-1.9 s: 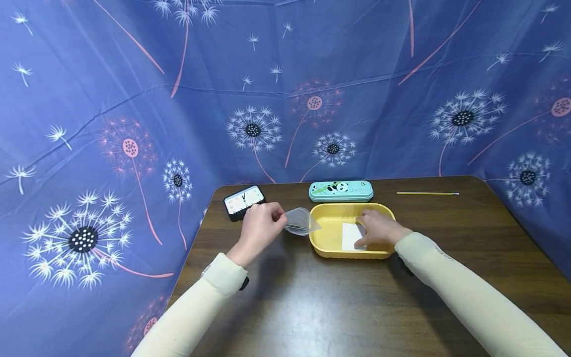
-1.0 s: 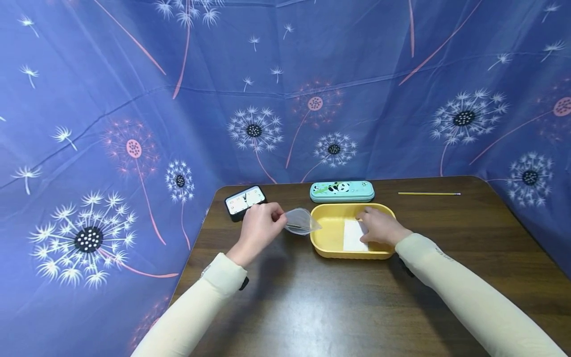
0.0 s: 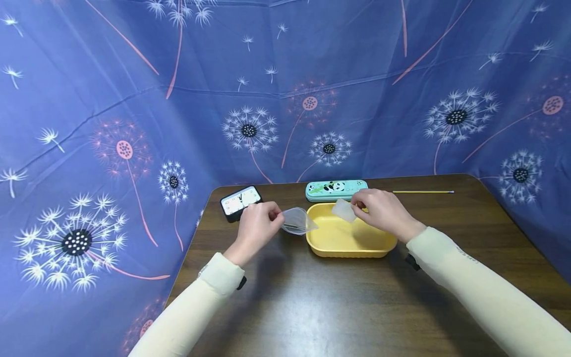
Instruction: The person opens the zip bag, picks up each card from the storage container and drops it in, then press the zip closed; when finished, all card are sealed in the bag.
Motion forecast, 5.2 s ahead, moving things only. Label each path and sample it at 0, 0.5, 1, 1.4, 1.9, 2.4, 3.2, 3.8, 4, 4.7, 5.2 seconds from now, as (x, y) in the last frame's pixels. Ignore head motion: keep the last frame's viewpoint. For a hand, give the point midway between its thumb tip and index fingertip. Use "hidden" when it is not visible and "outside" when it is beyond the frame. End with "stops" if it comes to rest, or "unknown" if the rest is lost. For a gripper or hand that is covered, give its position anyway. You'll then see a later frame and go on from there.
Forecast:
clear plastic zip bag: (295, 221) (296, 221) (296, 221) (294, 221) (293, 222) (290, 223) (291, 222) (291, 219) (289, 221) (279, 227) (275, 230)
white card: (344, 210) (318, 204) (302, 220) (298, 219) hidden hidden hidden hidden hidden hidden hidden
left hand: (285, 217) (286, 217) (286, 217) (286, 218) (285, 218) (286, 218) (287, 217) (280, 215) (278, 214) (269, 211) (264, 214)
right hand: (360, 208) (344, 206) (325, 221) (314, 221) (304, 220) (300, 223) (302, 224) (303, 217) (309, 224) (303, 217) (299, 216)

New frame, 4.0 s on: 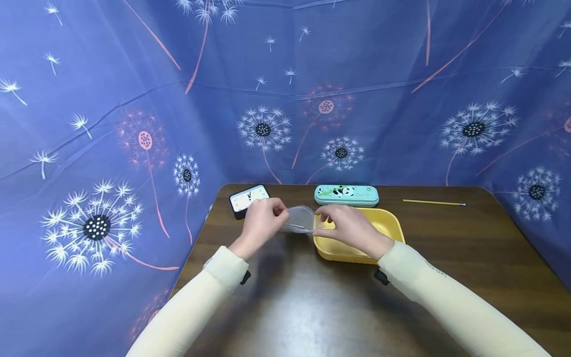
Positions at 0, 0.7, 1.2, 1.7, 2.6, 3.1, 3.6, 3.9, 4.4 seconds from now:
clear plastic zip bag: (300, 221) (290, 227) (285, 229) (283, 231) stops
left hand: (290, 214) (281, 211) (276, 213) stops
right hand: (319, 225) (315, 218) (310, 217) (294, 214) (279, 217) (283, 217) (287, 218) (289, 217) (293, 218)

